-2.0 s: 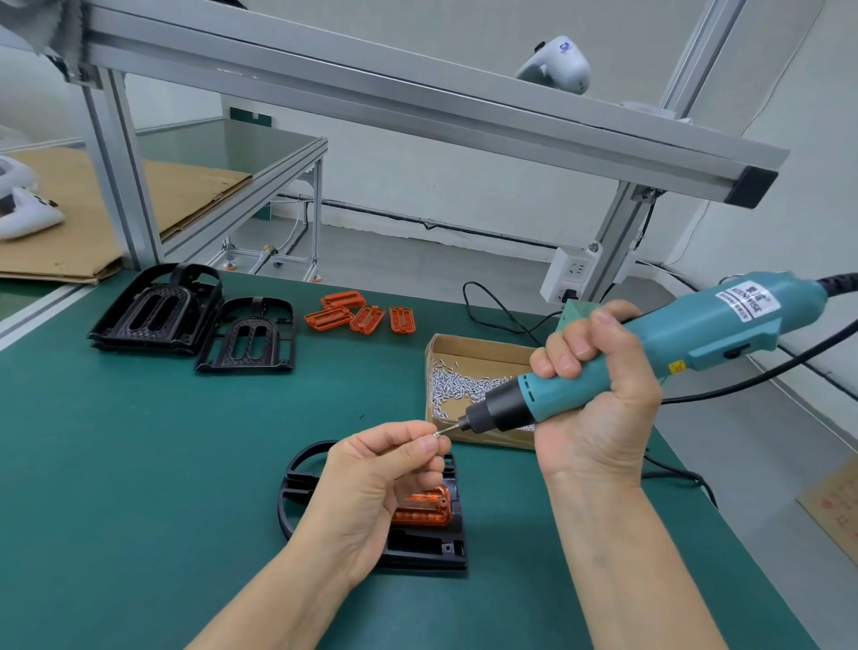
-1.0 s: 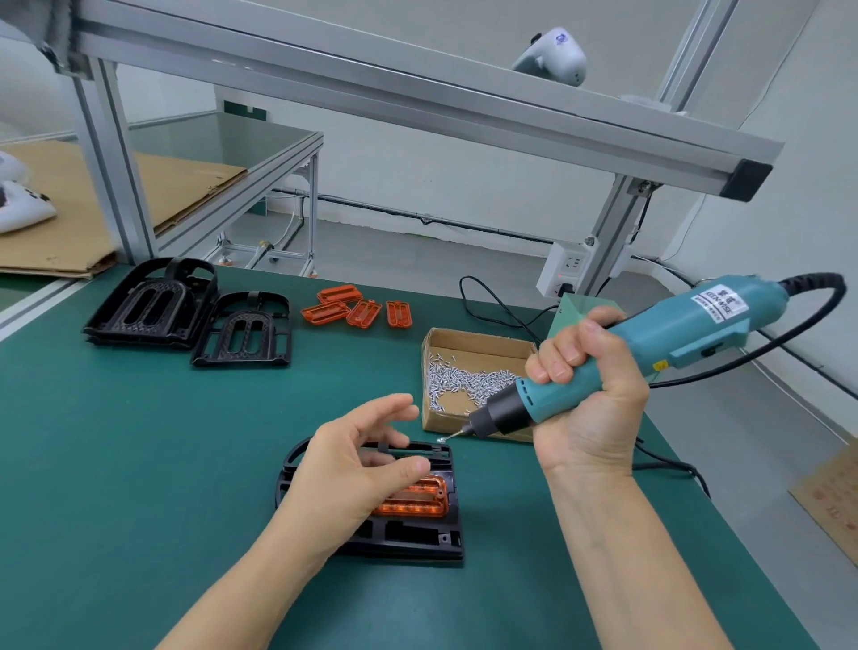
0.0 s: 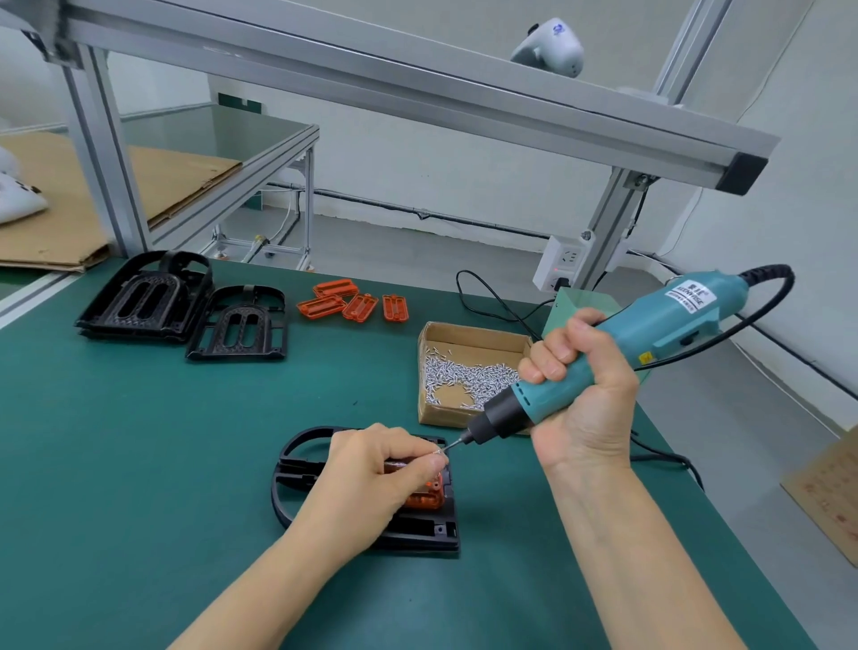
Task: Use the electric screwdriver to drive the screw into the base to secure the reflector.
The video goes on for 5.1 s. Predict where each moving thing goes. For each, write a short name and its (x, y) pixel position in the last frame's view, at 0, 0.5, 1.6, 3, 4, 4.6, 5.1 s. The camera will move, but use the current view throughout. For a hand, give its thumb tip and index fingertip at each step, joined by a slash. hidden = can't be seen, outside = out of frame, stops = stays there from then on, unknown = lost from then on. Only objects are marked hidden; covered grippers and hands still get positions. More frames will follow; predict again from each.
teal electric screwdriver: (617, 351) (610, 354) (506, 339) (520, 346) (620, 350) (647, 383) (647, 383)
small silver screw: (441, 452) (441, 454) (433, 484) hidden hidden hidden hidden
left hand: (443, 453)/(453, 464) (449, 455)/(446, 468) (441, 544)/(449, 486) (442, 543)/(445, 488) (454, 535)/(448, 488) (473, 390)/(475, 392) (454, 383)/(456, 387)
right hand: (558, 327)/(582, 324) (551, 333)/(573, 330) (442, 361)/(451, 344) (459, 377)/(460, 344) (547, 344)/(571, 329) (579, 365)/(605, 357) (577, 366)/(600, 360)

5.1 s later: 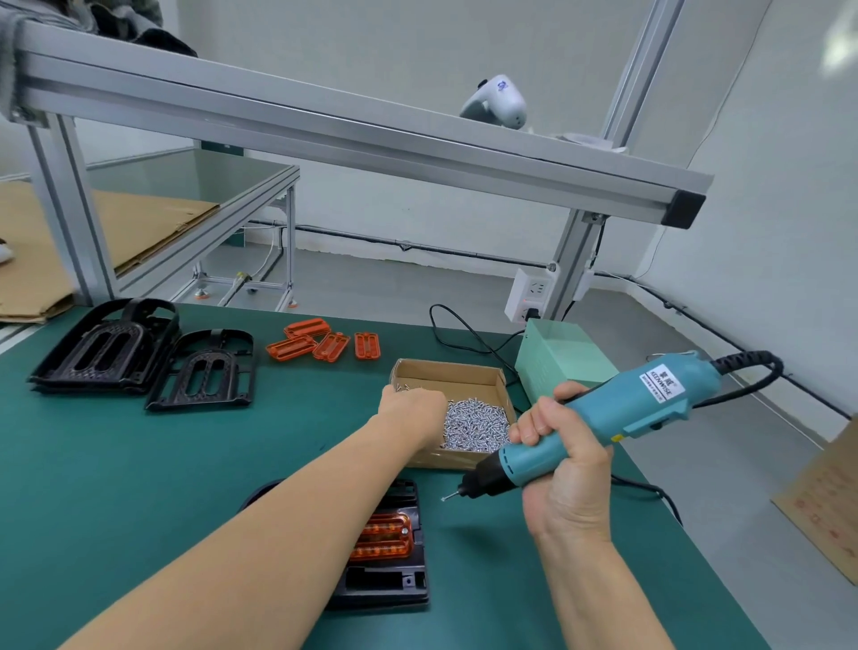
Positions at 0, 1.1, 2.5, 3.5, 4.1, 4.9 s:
teal electric screwdriver: (601, 420) (613, 404) (567, 385) (444, 384) (413, 375) (339, 360)
small silver screw: hidden (389, 433) (364, 475) hidden hidden hidden
left hand: (425, 421)/(427, 425) (384, 438)/(393, 433) (363, 483)/(374, 478) (320, 513)/(325, 465) stops
right hand: (533, 404)/(555, 398) (541, 381)/(568, 372) (489, 370)/(514, 355) (375, 404)/(391, 379) (347, 406)/(357, 386) (286, 412)/(284, 391)

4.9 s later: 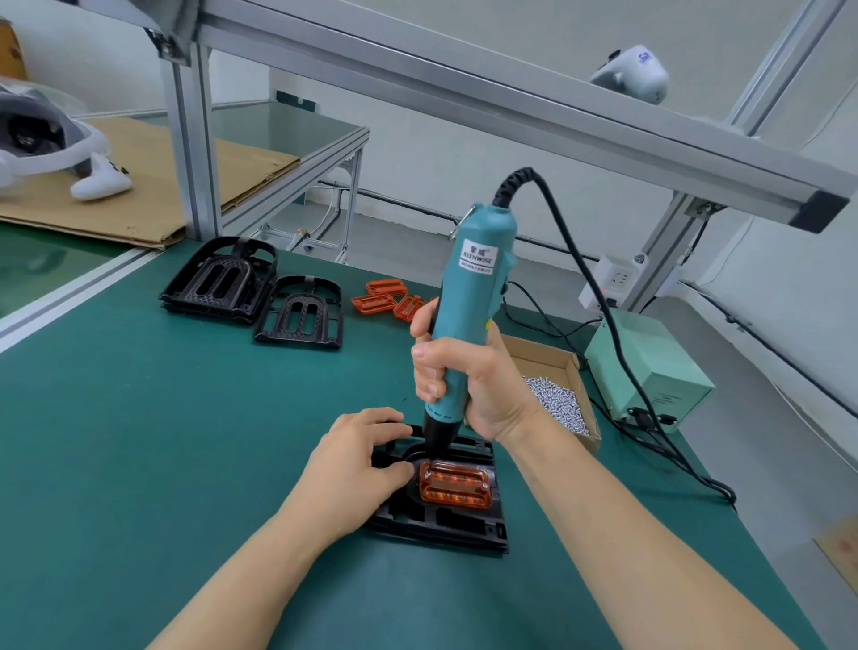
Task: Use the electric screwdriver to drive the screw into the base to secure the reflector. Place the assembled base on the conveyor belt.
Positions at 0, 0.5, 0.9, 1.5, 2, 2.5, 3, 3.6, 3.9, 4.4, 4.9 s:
teal electric screwdriver: (465, 315) (494, 331) (500, 332) (500, 339) (538, 346) (719, 406) (727, 542) (699, 545) (700, 545) (704, 541) (712, 534)
left hand: (410, 452)/(416, 413) (410, 451)/(415, 411) (407, 452)/(415, 413) (405, 453)/(415, 414) (403, 453)/(417, 416) (403, 451)/(418, 418) (401, 454)/(416, 427) (400, 457)/(418, 430) (401, 456)/(419, 430) (419, 456)/(420, 409) (409, 528)/(367, 402)
right hand: (410, 355)/(412, 336) (435, 358)/(442, 337) (437, 356)/(454, 337) (433, 373)/(448, 357) (451, 365)/(467, 342) (673, 353)/(681, 383) (653, 479)/(701, 518) (632, 489)/(679, 498) (631, 485)/(680, 497) (578, 423)/(593, 383) (424, 457)/(420, 407)

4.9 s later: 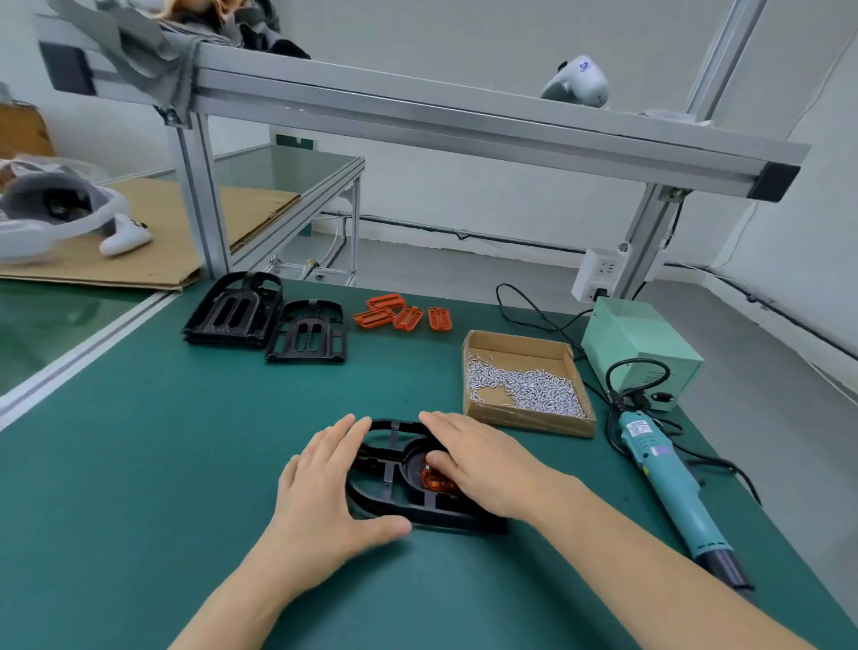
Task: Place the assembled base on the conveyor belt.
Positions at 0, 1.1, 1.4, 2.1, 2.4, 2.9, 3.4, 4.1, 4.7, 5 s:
black base with orange reflector: (420, 476) (348, 417) (264, 396) outside outside outside outside outside outside outside
left hand: (412, 510)/(365, 401) (341, 423)/(280, 364) (233, 412)/(177, 348) outside outside outside outside outside outside outside
right hand: (424, 449)/(418, 405) (362, 392)/(378, 355) (273, 383)/(295, 332) outside outside outside outside outside outside outside

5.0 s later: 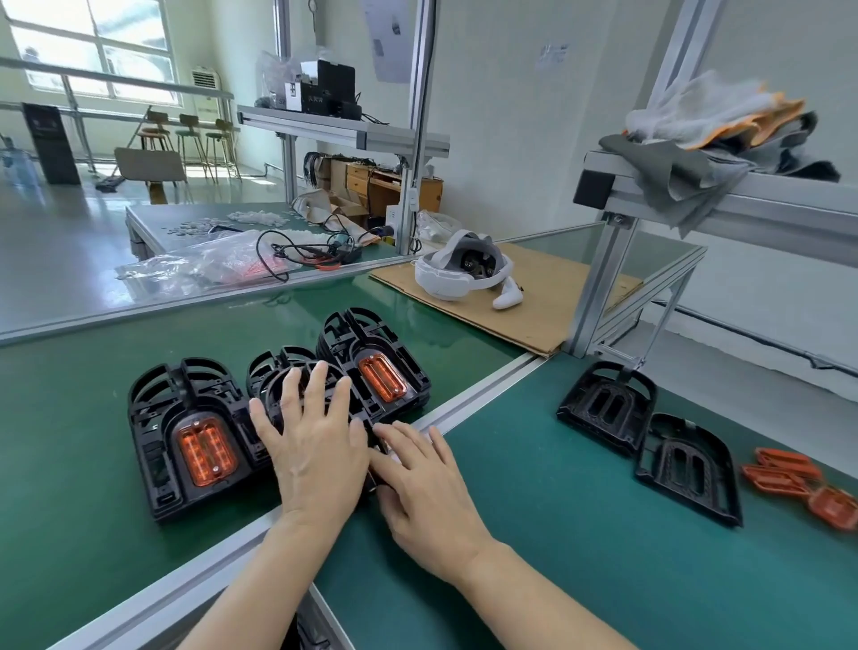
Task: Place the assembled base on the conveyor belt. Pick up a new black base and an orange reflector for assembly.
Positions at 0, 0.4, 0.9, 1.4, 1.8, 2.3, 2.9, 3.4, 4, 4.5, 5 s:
black plastic base: (689, 468) (689, 468) (689, 468) (689, 468) (750, 508) outside outside outside outside outside outside
left hand: (351, 422)/(340, 385) (489, 435)/(493, 390) (662, 488)/(644, 448) (674, 488)/(651, 466) (721, 515)/(720, 548) (842, 645)/outside (800, 605)/(794, 594) (783, 615)/(751, 555) (759, 577)/(730, 531) (739, 561)/(715, 530) (744, 566)/(733, 539)
right hand: (384, 480)/(356, 440) (507, 446)/(509, 407) (708, 495)/(731, 466) (718, 506)/(715, 506) (816, 560)/(792, 550) outside outside outside outside outside outside

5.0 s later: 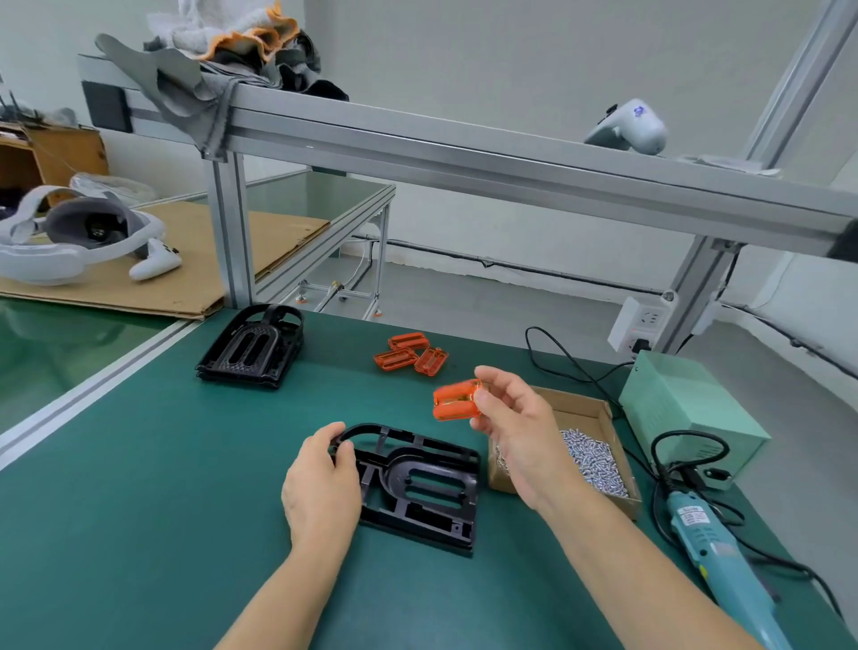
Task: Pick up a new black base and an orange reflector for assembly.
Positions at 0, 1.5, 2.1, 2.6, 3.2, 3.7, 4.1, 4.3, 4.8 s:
teal electric screwdriver: (728, 576) (728, 576) (728, 576) (728, 576) (728, 576) (728, 576) (755, 623) (758, 620) (806, 538)
black plastic base: (409, 485) (448, 580) (448, 580) (448, 580) (446, 561) stops
orange reflector: (457, 401) (476, 507) (480, 503) (516, 479) (464, 554) (478, 556) (476, 550) stops
left hand: (341, 440)/(341, 421) (462, 498)/(485, 491) (467, 494)/(479, 486) (469, 489)/(455, 451) (438, 631)/(431, 483) (454, 626)/(434, 487) (487, 606)/(514, 480) (537, 491)/(543, 453) (540, 459)/(538, 463)
right hand: (477, 395)/(471, 374) (511, 477)/(496, 477) (525, 495)/(499, 483) (512, 455)/(489, 449) (451, 519)/(449, 516) (552, 497)/(542, 472) (684, 581)/(730, 551) (703, 593)/(730, 567) (723, 500)/(743, 477)

